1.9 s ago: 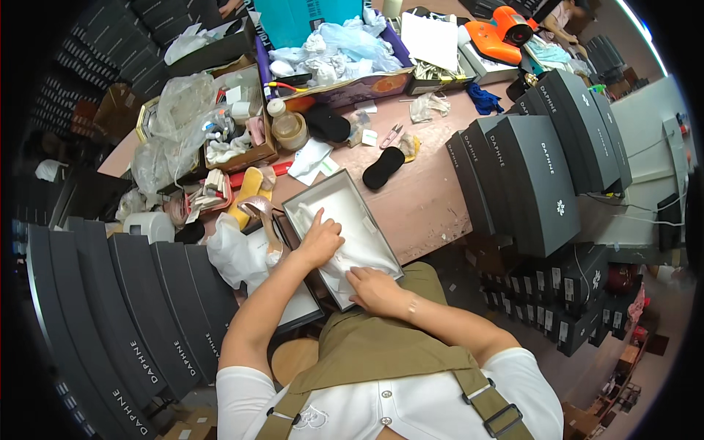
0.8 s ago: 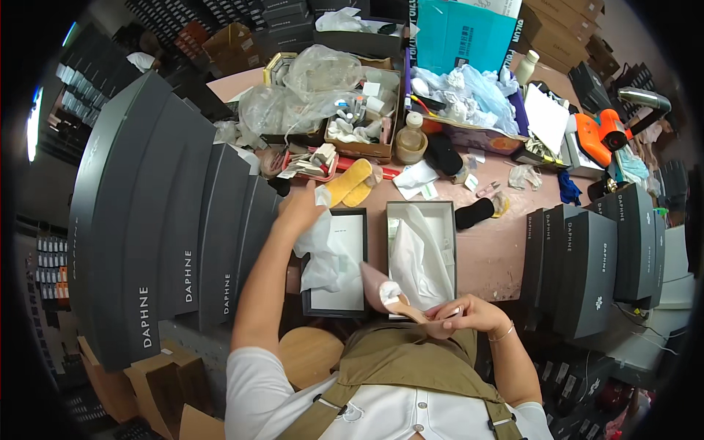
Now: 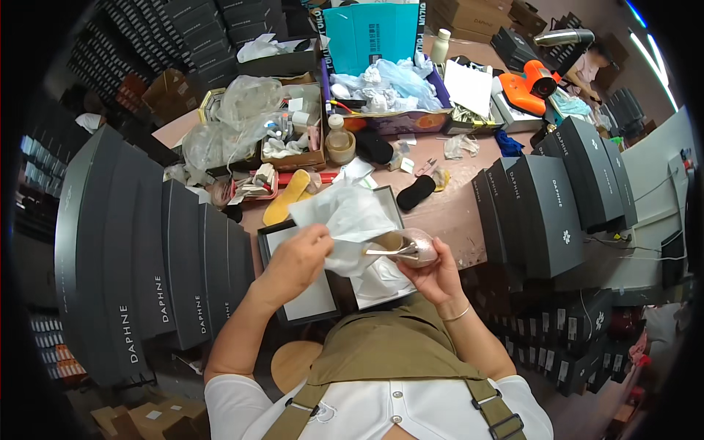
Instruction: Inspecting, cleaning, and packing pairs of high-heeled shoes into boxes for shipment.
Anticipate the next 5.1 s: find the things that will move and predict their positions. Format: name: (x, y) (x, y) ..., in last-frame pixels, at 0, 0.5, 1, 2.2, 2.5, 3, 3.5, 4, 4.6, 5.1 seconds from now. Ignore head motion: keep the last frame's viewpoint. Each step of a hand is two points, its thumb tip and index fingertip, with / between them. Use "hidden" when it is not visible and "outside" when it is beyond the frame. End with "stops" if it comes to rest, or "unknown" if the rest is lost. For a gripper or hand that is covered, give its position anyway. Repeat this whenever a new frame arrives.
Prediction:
grey shoebox base: (376, 247) (376, 247) (376, 247) (376, 247) (376, 247) (370, 246) (362, 253) (373, 218) (628, 160) (623, 171)
grey DAPHNE shoebox lid: (297, 275) (297, 275) (297, 275) (297, 275) (297, 275) (292, 257) (365, 246) (381, 210) (640, 152) (634, 167)
pink high-heeled shoe: (394, 246) (390, 265) (422, 271) (440, 250) (372, 238) (377, 244) hidden hidden hidden hidden
white fabric dust bag: (343, 220) (338, 217) (408, 255) (439, 250) (370, 233) (373, 239) hidden hidden hidden hidden
white tissue paper box liner: (381, 280) (381, 280) (381, 280) (369, 232) (376, 278) (376, 278) hidden hidden hidden hidden
left hand: (320, 256)/(325, 246) (348, 256)/(355, 226) (432, 332)/(455, 317) (408, 243)/(397, 230) (370, 270)/(372, 257) (310, 292)/(309, 285) (339, 267)/(341, 262) (332, 262)/(358, 248) (639, 167)/(623, 149) (603, 256)/(614, 248)
right hand: (438, 237)/(411, 235) (447, 270)/(413, 264) (394, 271)/(397, 241) (442, 261)/(443, 238) (374, 234)/(385, 201) (395, 244)/(397, 225) (384, 245)/(396, 243) (452, 259)/(437, 240) (542, 339)/(536, 330) (542, 333)/(538, 326)

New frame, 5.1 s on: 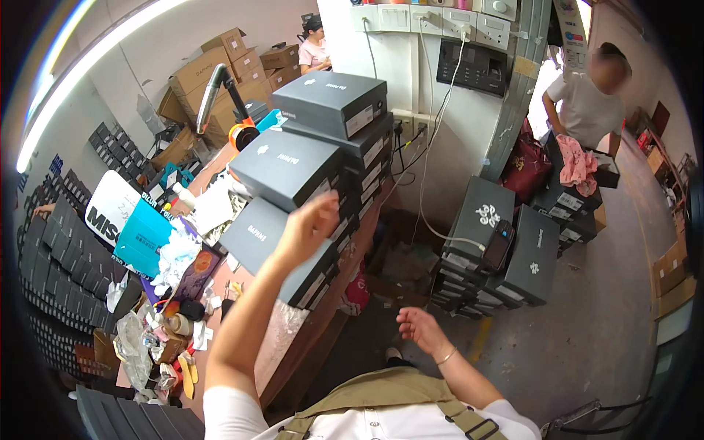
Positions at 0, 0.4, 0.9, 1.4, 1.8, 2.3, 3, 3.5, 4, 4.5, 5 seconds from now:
grey shoebox with nested lid: hidden (621, 225) (621, 225) (621, 225) (637, 343) (581, 385) (262, 372) (218, 377) stops
silver high-heeled shoe: hidden hidden hidden hidden (631, 324) (567, 392) (279, 364) (233, 378) (210, 394) (242, 339) (258, 325)
silver high-heeled shoe: hidden hidden hidden hidden (626, 300) (575, 357) (234, 369) (191, 377) (191, 377) (219, 372) (233, 372)
white wrapping sheet: hidden hidden hidden hidden hidden hidden (235, 381) (200, 375) stops
left hand: (331, 221)/(335, 199) (317, 378)/(320, 367) (338, 391)/(342, 379) (448, 390)/(449, 370) (489, 395)/(490, 377) (490, 359)/(496, 349) (254, 400)/(250, 394) (223, 385)/(214, 381) (197, 389)/(204, 387) (240, 393)/(244, 386) (259, 390)/(258, 386)
right hand: (413, 313)/(404, 311) (434, 302)/(425, 297) (531, 335)/(521, 329) (621, 392)/(612, 387) (647, 357)/(635, 348) (569, 432)/(566, 421) (315, 379)/(313, 354) (251, 374)/(251, 371) (206, 371)/(198, 347) (255, 356)/(260, 347) (249, 353)/(249, 336)

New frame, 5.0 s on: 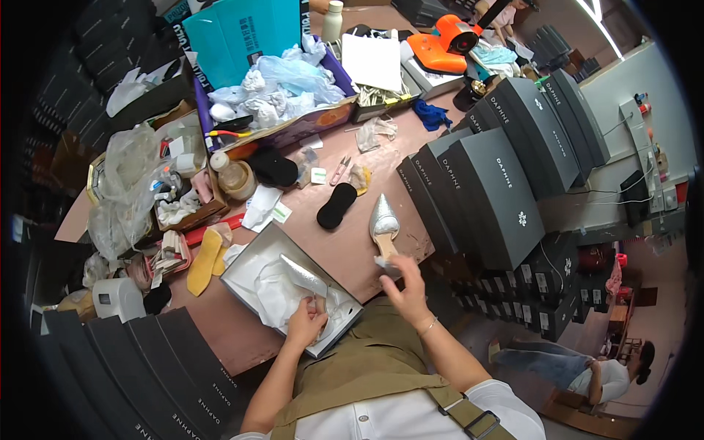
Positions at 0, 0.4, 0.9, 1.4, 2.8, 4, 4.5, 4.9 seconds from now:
silver high-heeled shoe: (308, 286) (310, 298) (299, 329) (258, 352) (288, 332) (247, 346) (303, 294) (308, 306)
white toe insert: hidden hidden (298, 274) (302, 275) (282, 329) (231, 328) (296, 286) (294, 286)
white wrapping sheet: (277, 288) (277, 288) (277, 288) (277, 288) (277, 288) (290, 268) (262, 282) (262, 282)
left hand: (325, 315)/(316, 305) (324, 320)/(318, 315) (307, 333)/(300, 317) (262, 342)/(275, 330) (269, 324)/(282, 310) (227, 335)/(258, 317) (296, 292)/(313, 291) (302, 303)/(318, 303)
right hand: (379, 281)/(391, 260) (355, 303)/(354, 274) (314, 323)/(305, 292) (310, 290)/(293, 264) (313, 339)/(307, 330) (327, 296)/(322, 286) (333, 203)/(329, 193) (263, 110)/(264, 99)

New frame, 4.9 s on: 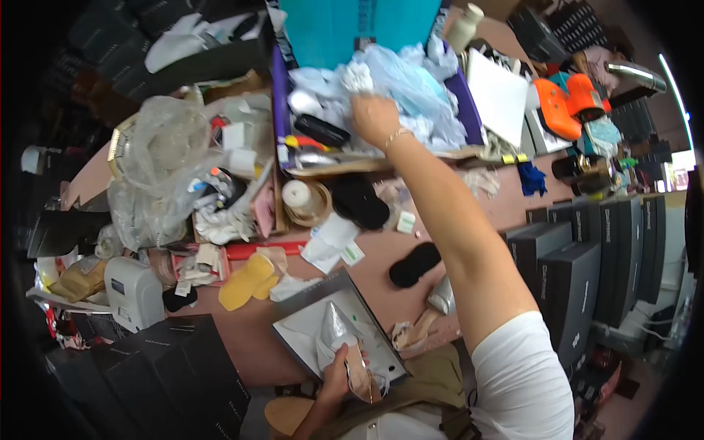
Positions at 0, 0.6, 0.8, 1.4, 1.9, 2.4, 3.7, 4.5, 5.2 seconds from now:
silver high-heeled shoe: (431, 311) (431, 311) (431, 311) (431, 311) (431, 311) (415, 349) (300, 368) (323, 378) (328, 385)
silver high-heeled shoe: (350, 352) (353, 362) (344, 374) (348, 386) (362, 384) (343, 348) (351, 321) (371, 384) (379, 382)
white toe insert: (344, 332) (347, 341) (334, 349) hidden hidden hidden hidden hidden hidden
crumpled white paper wad: (368, 113) (396, 330) (341, 378) (344, 376) (355, 369) hidden hidden (368, 366) (374, 366)
left hand: (342, 343)/(357, 344) (331, 346)/(358, 339) (321, 359)/(346, 347) (325, 371)/(363, 366) (330, 366)/(371, 366) (417, 357)/(392, 316) (302, 376)/(311, 370) (328, 387)/(345, 386) (332, 392)/(340, 390)
right hand: (355, 116)/(358, 100) (396, 335)/(399, 316) (354, 386)/(347, 374) (352, 386)/(357, 379) (374, 359)/(393, 317) (416, 358)/(420, 329) (358, 353)/(365, 346) (373, 414)/(364, 396) (388, 404)/(388, 391)

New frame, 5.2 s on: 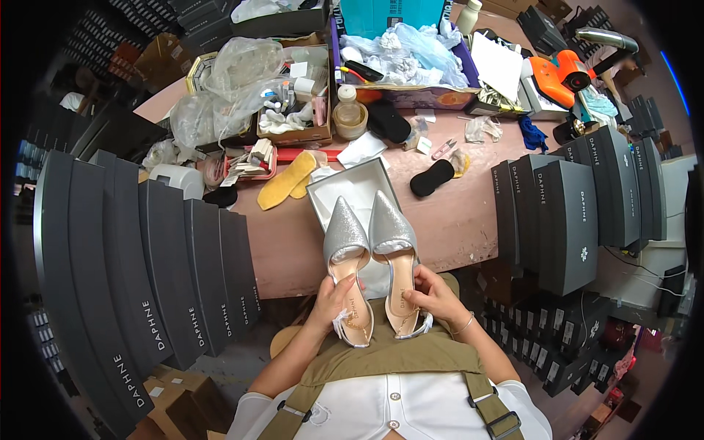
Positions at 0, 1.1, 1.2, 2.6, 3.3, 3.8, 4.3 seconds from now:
silver high-heeled shoe: (348, 269) (338, 248) (337, 248) (366, 251) (393, 221) (392, 218) (358, 232)
silver high-heeled shoe: (397, 264) (387, 245) (386, 245) (414, 253) (475, 198) (493, 176) (493, 176)
crumpled white paper wad: (394, 247) (385, 223) (384, 220) hidden hidden hidden hidden
black oval polishing sponge: (431, 178) (431, 178) (431, 178) (431, 178) (431, 178) (408, 209) (468, 199)
left hand: (350, 275)/(358, 279) (340, 260)/(344, 248) (339, 259)/(344, 246) (364, 254)/(373, 244) (390, 229)/(390, 225) (398, 240)/(389, 231) (360, 232)/(354, 223)
right hand: (404, 295)/(405, 283) (394, 278)/(394, 264) (396, 276)/(394, 264) (421, 241)/(411, 241) (464, 193)/(472, 171) (431, 218)/(415, 198) (462, 214)/(470, 195)

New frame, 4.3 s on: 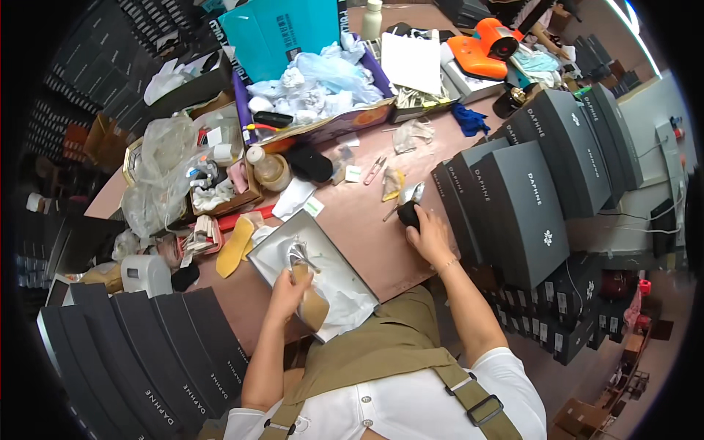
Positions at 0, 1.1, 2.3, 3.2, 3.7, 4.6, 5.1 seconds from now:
silver high-heeled shoe: (305, 284) (281, 266) (281, 266) (309, 291) (304, 323) (314, 329) (305, 326)
silver high-heeled shoe: (416, 200) (319, 321) (296, 306) (374, 290) stops
black oval polishing sponge: (410, 216) (369, 289) (356, 221) (366, 220) stops
left hand: (309, 281)/(302, 273) (339, 317)/(344, 308) (318, 299)/(326, 281) (309, 295)/(318, 282) (295, 308)/(314, 300) (296, 310)/(315, 304) (288, 315)/(310, 305)
right hand: (409, 233)/(412, 211) (383, 286)/(361, 274) (356, 259)/(356, 215) (395, 241)/(392, 219) (376, 252)/(358, 243) (316, 322)/(320, 319) (311, 301)/(311, 317)

